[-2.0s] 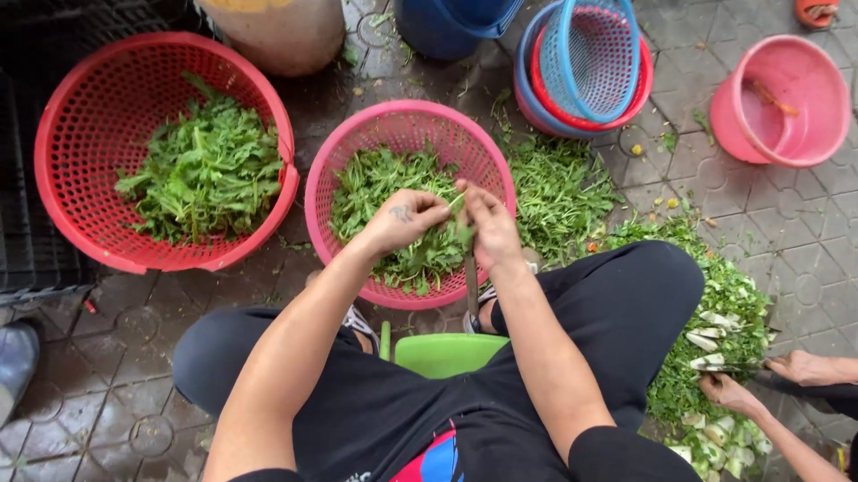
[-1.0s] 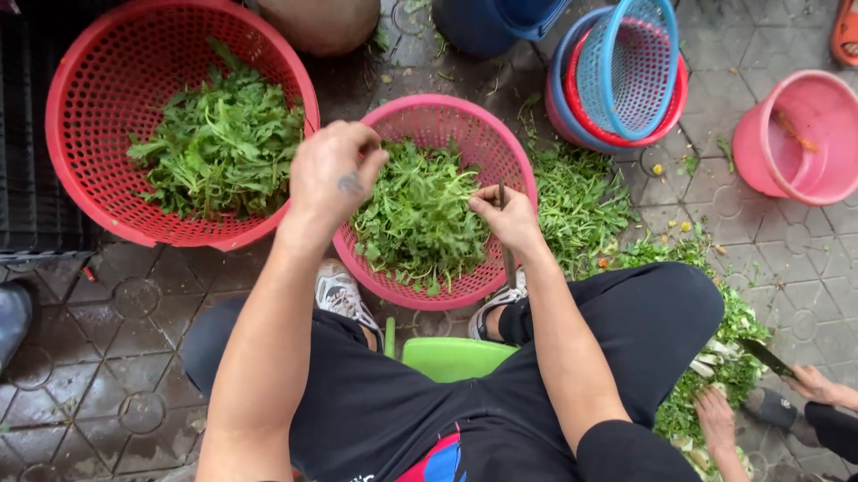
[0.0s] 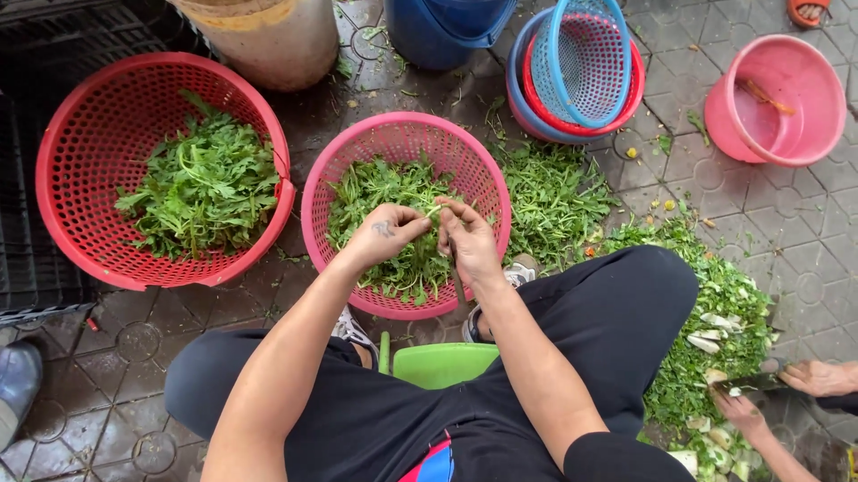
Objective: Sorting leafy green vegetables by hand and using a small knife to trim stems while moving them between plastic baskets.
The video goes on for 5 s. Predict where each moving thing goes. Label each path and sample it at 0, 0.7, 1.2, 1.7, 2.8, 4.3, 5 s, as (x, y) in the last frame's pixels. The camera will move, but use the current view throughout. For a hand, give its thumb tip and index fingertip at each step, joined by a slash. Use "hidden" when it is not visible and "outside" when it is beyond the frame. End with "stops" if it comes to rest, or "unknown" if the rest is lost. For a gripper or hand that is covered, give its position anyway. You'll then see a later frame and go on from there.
small knife: (454, 268) (491, 251) (440, 234) (465, 237) (456, 258) (475, 228) (476, 268)
leafy green sprig: (429, 218) (241, 167) hidden hidden hidden hidden hidden
leafy green sprig: hidden hidden (389, 224) (426, 205) hidden hidden hidden
left hand: (425, 226)/(427, 233) (212, 181)/(181, 174) (284, 189)/(267, 164) (429, 210)/(425, 191) (271, 189)/(243, 159) (404, 200)/(403, 192) (420, 224)/(424, 227)
right hand: (443, 210)/(438, 199) (504, 191)/(498, 197) (404, 208)/(405, 204) (458, 182)/(455, 189) (434, 207)/(432, 206) (436, 194)/(443, 191) (458, 203)/(448, 195)

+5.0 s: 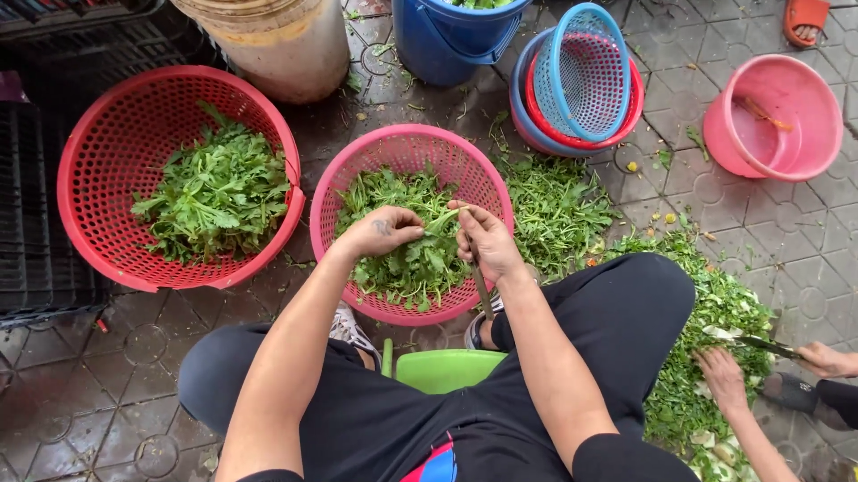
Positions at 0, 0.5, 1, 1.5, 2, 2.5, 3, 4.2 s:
small knife: (477, 274) (478, 258) (480, 251) (471, 222) (461, 266) (477, 287) (472, 291) hidden
leafy green sprig: hidden hidden (447, 204) (477, 146) hidden hidden hidden hidden
left hand: (423, 231)/(427, 234) (424, 234)/(423, 226) (405, 255)/(402, 239) (364, 253)/(365, 253) (391, 257)/(389, 260) (376, 261)/(374, 234) (430, 231)/(414, 199) (269, 185)/(243, 150)
right hand: (460, 211)/(451, 204) (515, 191)/(490, 204) (490, 196)/(484, 197) (504, 158)/(502, 163) (465, 188)/(447, 199) (484, 217)/(465, 228) (449, 227)/(445, 208) (449, 244)/(448, 248)

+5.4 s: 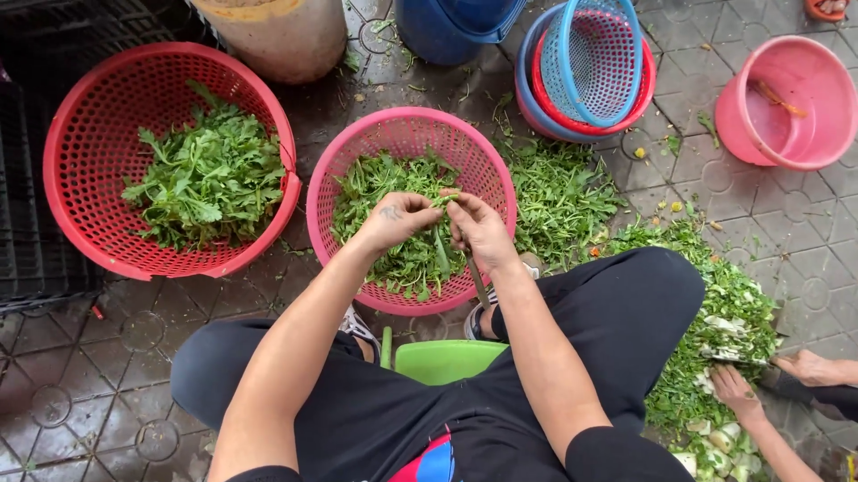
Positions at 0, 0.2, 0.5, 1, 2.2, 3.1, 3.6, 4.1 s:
small knife: (475, 272) (484, 244) (456, 260) (482, 274) (474, 244) (464, 275) (511, 237) (467, 235)
leafy green sprig: (437, 221) (439, 233) (434, 178) (394, 152) hidden hidden hidden hidden
leafy green sprig: hidden hidden hidden hidden (433, 218) (433, 210) (414, 223) hidden
left hand: (441, 214)/(438, 217) (446, 211)/(440, 212) (417, 168)/(409, 172) (368, 150)/(365, 160) (364, 191)/(368, 175) (423, 215)/(427, 221) (408, 212)/(415, 214) (202, 173)/(160, 140)
right hand: (448, 203)/(445, 193) (530, 169)/(511, 183) (471, 192)/(450, 211) (455, 222)/(471, 205) (460, 183)/(451, 210) (437, 209)/(435, 195) (558, 188)/(537, 194) (465, 194)/(475, 185)

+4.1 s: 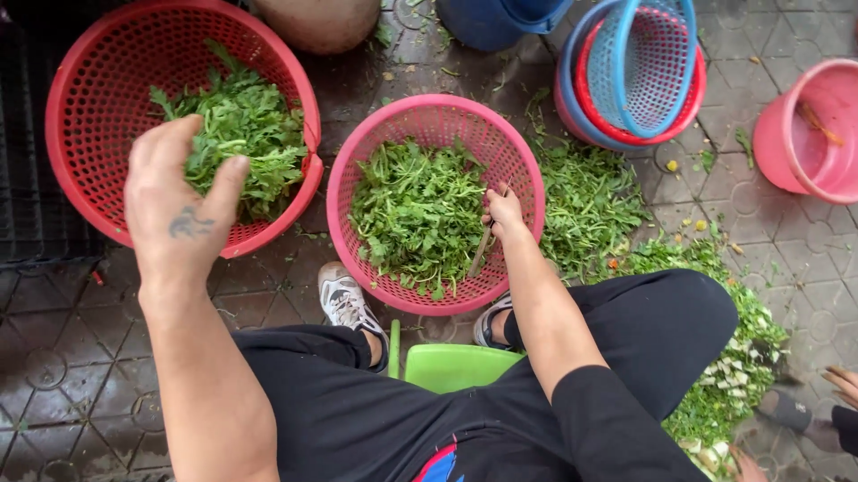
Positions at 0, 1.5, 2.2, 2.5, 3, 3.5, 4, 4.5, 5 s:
small knife: (487, 234) (495, 275) (501, 275) (514, 255) (478, 263) (493, 264) (495, 268) (511, 270) (494, 241)
heap of leafy greens: (420, 214) (420, 214) (420, 214) (420, 214) (419, 212) (436, 200) (432, 180) (440, 201) (439, 206)
leafy green sprig: hidden (478, 221) (428, 233) (234, 119) hidden hidden hidden hidden hidden
left hand: (238, 158)/(195, 117) (482, 229)/(478, 241) (417, 218)/(416, 221) (270, 150)/(196, 106) (402, 212)/(355, 207) (413, 224)/(410, 219) (408, 218)/(403, 202) (412, 257)/(410, 227) (409, 247)/(428, 204)
right hand: (491, 191)/(501, 183) (517, 198)/(505, 190) (543, 188)/(518, 183) (550, 211)/(537, 222) (492, 210)/(489, 220) (468, 213)/(472, 210) (488, 220)/(496, 221) (514, 217)/(511, 219) (489, 197)/(489, 189)

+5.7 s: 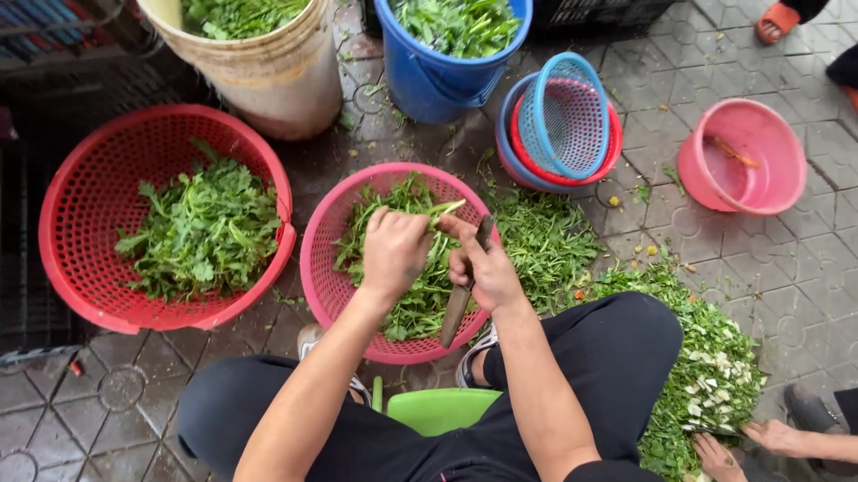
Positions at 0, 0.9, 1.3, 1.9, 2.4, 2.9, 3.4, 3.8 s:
small knife: (464, 284) (519, 267) (514, 282) (506, 306) (499, 328) (447, 307) (488, 282) (518, 289)
leafy green sprig: (432, 214) (418, 269) (328, 228) hidden hidden hidden hidden hidden
leafy green sprig: hidden hidden hidden (406, 268) (415, 247) (428, 256) (247, 210) hidden
left hand: (431, 232)/(428, 222) (425, 254)/(425, 247) (316, 195)/(309, 194) (254, 199)/(240, 185) (399, 251)/(391, 253) (418, 268)/(418, 277) (272, 223)/(239, 221) (304, 247)/(283, 226)
right hand: (462, 221)/(442, 213) (583, 228)/(556, 240) (450, 290)/(450, 288) (430, 281)/(428, 271) (479, 241)/(457, 265) (448, 239)/(439, 236) (530, 211)/(518, 232) (460, 278)/(461, 275)

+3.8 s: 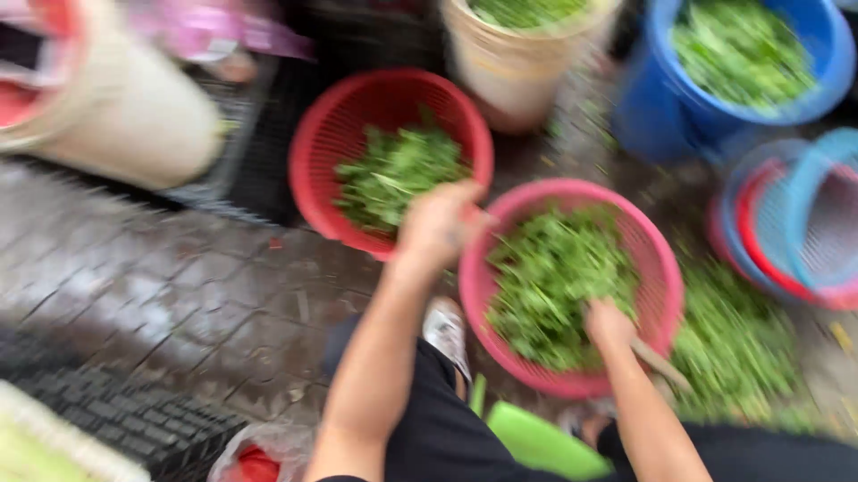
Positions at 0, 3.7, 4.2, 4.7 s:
small knife: (650, 356) hidden hidden (619, 291)
leafy green sprig: hidden (540, 172) (505, 154) (359, 110)
left hand: (494, 218)/(482, 193) (532, 173)/(531, 159) (497, 152)/(496, 145) (384, 127)/(372, 124)

